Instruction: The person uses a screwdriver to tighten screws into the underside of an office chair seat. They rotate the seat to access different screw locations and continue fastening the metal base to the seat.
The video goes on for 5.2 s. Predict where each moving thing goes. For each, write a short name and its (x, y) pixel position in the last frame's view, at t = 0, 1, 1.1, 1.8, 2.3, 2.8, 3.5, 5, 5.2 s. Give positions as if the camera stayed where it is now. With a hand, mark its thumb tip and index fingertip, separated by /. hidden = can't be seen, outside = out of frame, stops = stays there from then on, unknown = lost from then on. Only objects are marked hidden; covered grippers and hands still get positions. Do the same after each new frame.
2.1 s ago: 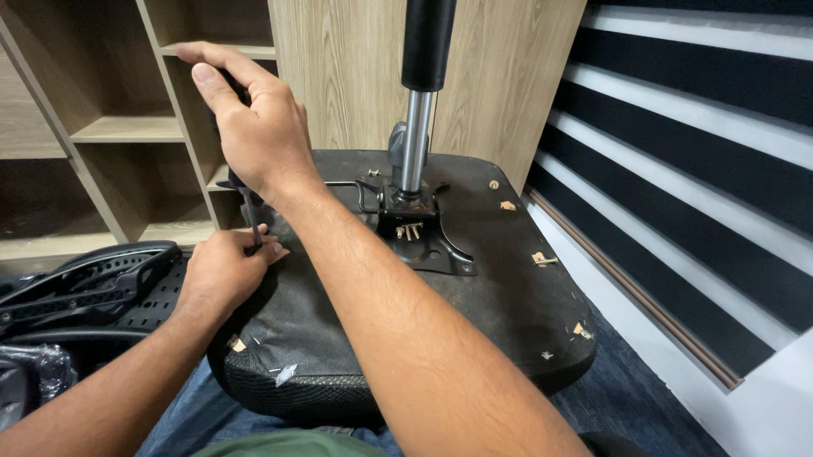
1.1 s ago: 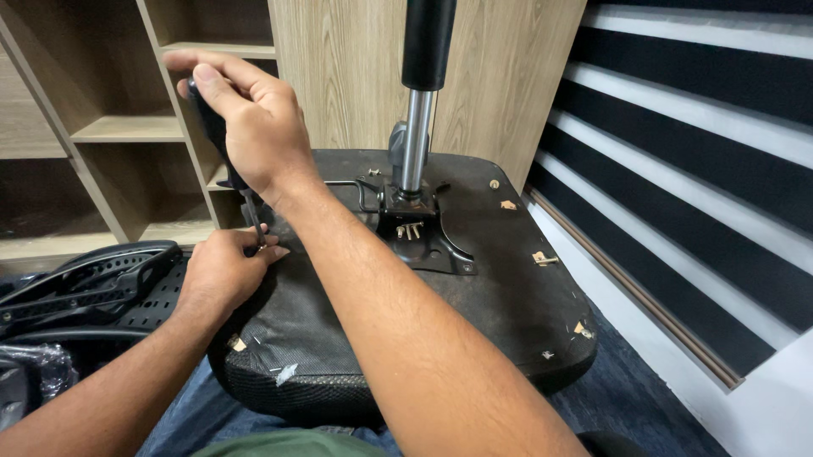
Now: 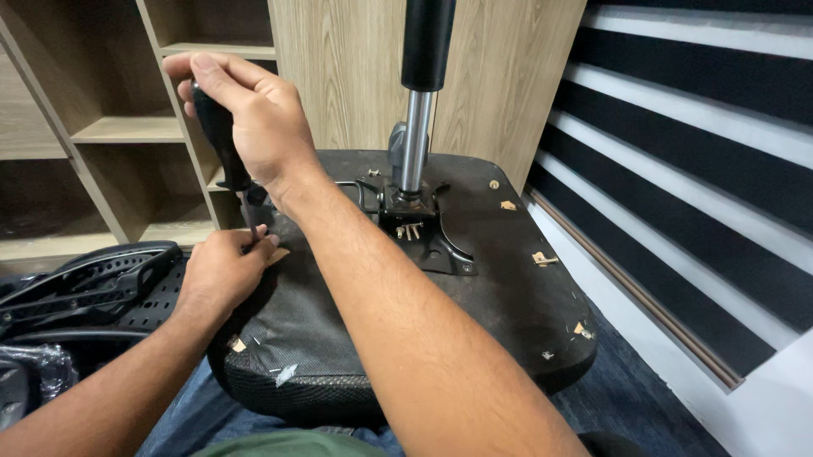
right hand: (188, 53)/(168, 68) (175, 60)/(154, 75) (173, 60)/(152, 72) (173, 89)/(176, 86) (179, 75)/(176, 82) (184, 81)/(187, 86) (185, 66)/(173, 69) (175, 78)/(184, 81) (171, 77)/(176, 64)

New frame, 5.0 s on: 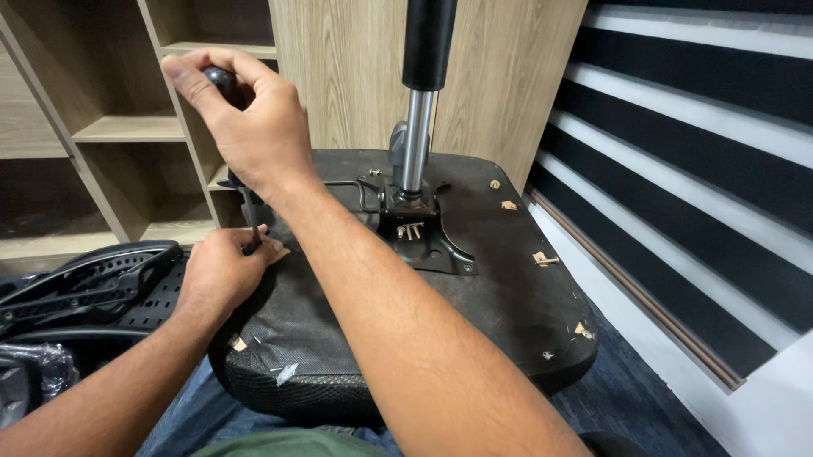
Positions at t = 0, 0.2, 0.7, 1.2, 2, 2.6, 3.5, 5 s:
left hand: (280, 246)/(262, 239) (280, 247)/(264, 241) (285, 247)/(265, 238) (281, 250)/(261, 239) (276, 240)/(262, 240) (281, 252)/(270, 244) (282, 254)/(273, 245) (287, 248)/(283, 226)
right hand: (176, 77)/(185, 80) (172, 76)/(177, 63) (171, 70)/(171, 69) (176, 71)/(177, 75) (207, 55)/(182, 69) (186, 56)/(170, 63) (177, 62)/(171, 46) (182, 87)/(190, 70)

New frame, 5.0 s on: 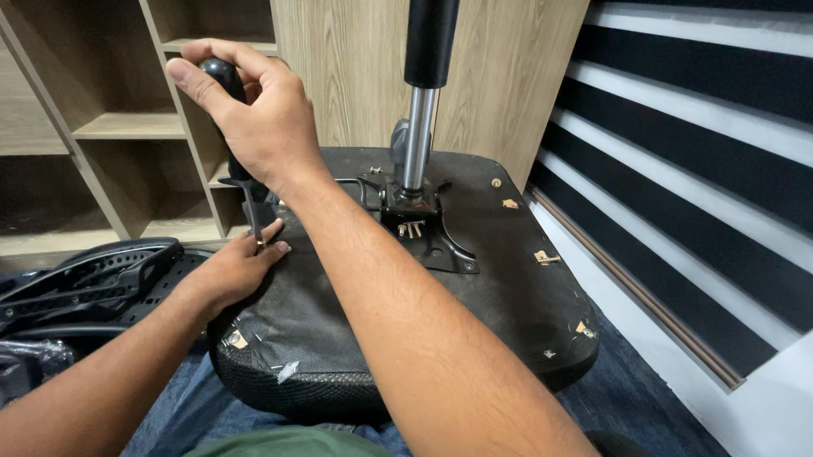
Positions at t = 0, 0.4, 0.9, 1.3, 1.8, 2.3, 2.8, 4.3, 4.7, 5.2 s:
black-handled screwdriver: (239, 163) (238, 162) (233, 160) (239, 156) (243, 159) (244, 161) (245, 162) (261, 165) stops
right hand: (183, 82)/(191, 65) (183, 63)/(183, 59) (171, 82)/(163, 59) (184, 59)/(178, 45) (203, 67)/(189, 55) (190, 70)/(194, 52) (196, 79)/(202, 70) (225, 56)/(245, 71) (249, 82)/(255, 64) (255, 81)/(266, 60)

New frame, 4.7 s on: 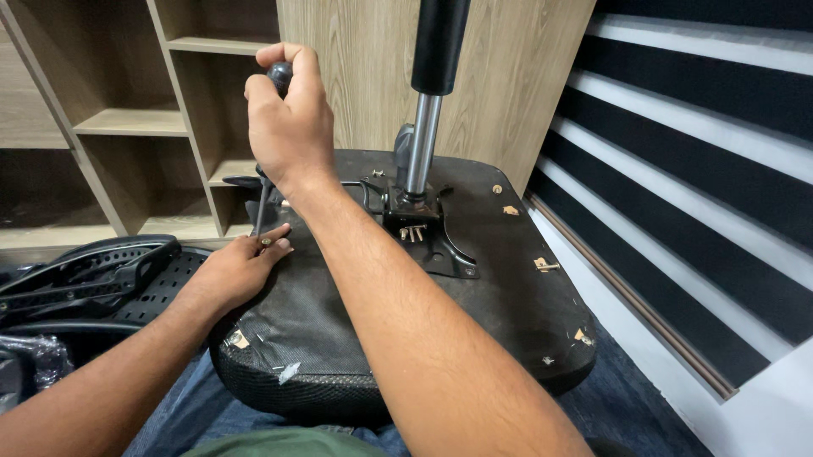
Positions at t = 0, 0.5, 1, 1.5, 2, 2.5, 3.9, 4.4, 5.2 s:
black-handled screwdriver: (267, 168) (272, 167) (255, 157) (251, 157) (249, 159) (257, 157) (250, 157) stops
left hand: (288, 246)/(286, 227) (287, 247)/(285, 232) (286, 247)/(284, 229) (286, 247)/(285, 229) (286, 248)/(285, 228) (287, 246)/(285, 228) (287, 247)/(285, 231) (283, 243)/(285, 232) (287, 247)/(279, 246)
right hand: (258, 82)/(264, 64) (263, 81)/(274, 60) (200, 92)/(238, 55) (218, 87)/(230, 66) (200, 82)/(214, 60) (225, 80)/(234, 57) (196, 70)/(201, 64) (197, 67)/(201, 56) (186, 72)/(206, 57)

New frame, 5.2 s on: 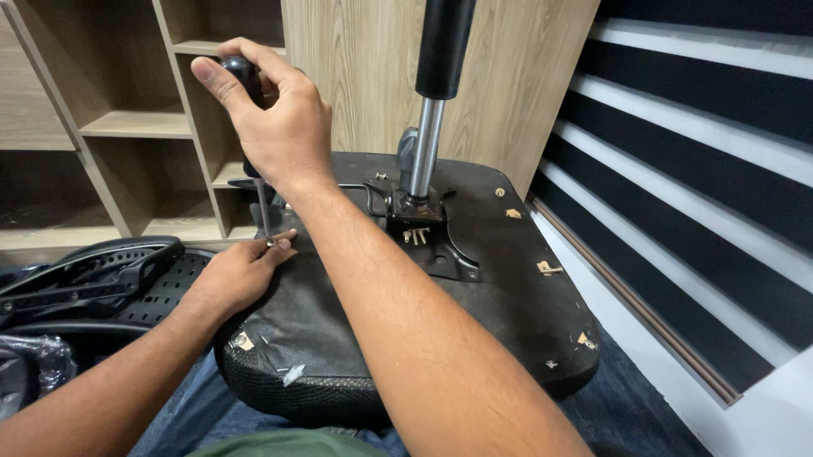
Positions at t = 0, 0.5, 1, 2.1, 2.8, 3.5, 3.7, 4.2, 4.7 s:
black-handled screwdriver: (252, 159) (251, 156) (239, 176) (426, 237) (440, 251) (611, 294) (662, 332) (631, 400) (615, 352)
left hand: (290, 248)/(282, 247) (288, 247)/(284, 237) (288, 249)/(284, 236) (334, 243)/(323, 258) (343, 249)/(341, 235) (274, 240)/(283, 249) (282, 236)/(302, 256) (292, 235)/(309, 250) (285, 242)/(297, 246)
right hand: (195, 74)/(215, 60) (228, 55)/(209, 51) (208, 102)/(191, 77) (427, 156)/(439, 138) (440, 187)/(473, 144) (616, 219)/(632, 220) (649, 257)/(656, 257) (575, 327)/(596, 348) (572, 288)/(592, 304)

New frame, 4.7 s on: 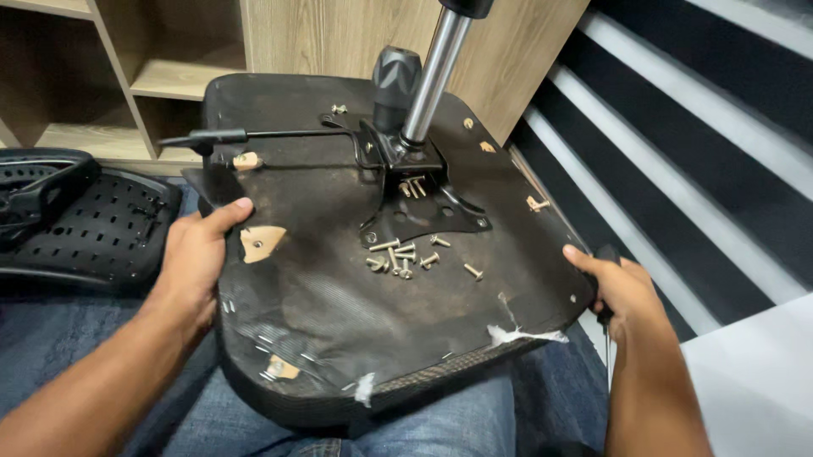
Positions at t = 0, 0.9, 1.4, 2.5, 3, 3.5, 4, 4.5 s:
black-handled screwdriver: (607, 317) (580, 209) (549, 287) (565, 328) (557, 319) (558, 236) (593, 276) (581, 312)
black office chair seat with metal base: (404, 222) (381, 216) (384, 212) (390, 212) (389, 218) (367, 208) (377, 209) (401, 203)
left hand: (244, 204)/(259, 207) (280, 292)/(296, 286) (163, 217)/(218, 229) (137, 145)/(101, 145) (155, 187)/(118, 156) (179, 251)/(128, 236) (173, 220)/(149, 227) (186, 239)/(170, 254)
right hand: (570, 252)/(586, 269) (542, 182)/(567, 191) (566, 205)/(545, 235) (550, 240)/(540, 271) (535, 260)/(551, 253) (528, 192)/(527, 194) (552, 222)/(569, 245) (560, 237)/(561, 258)

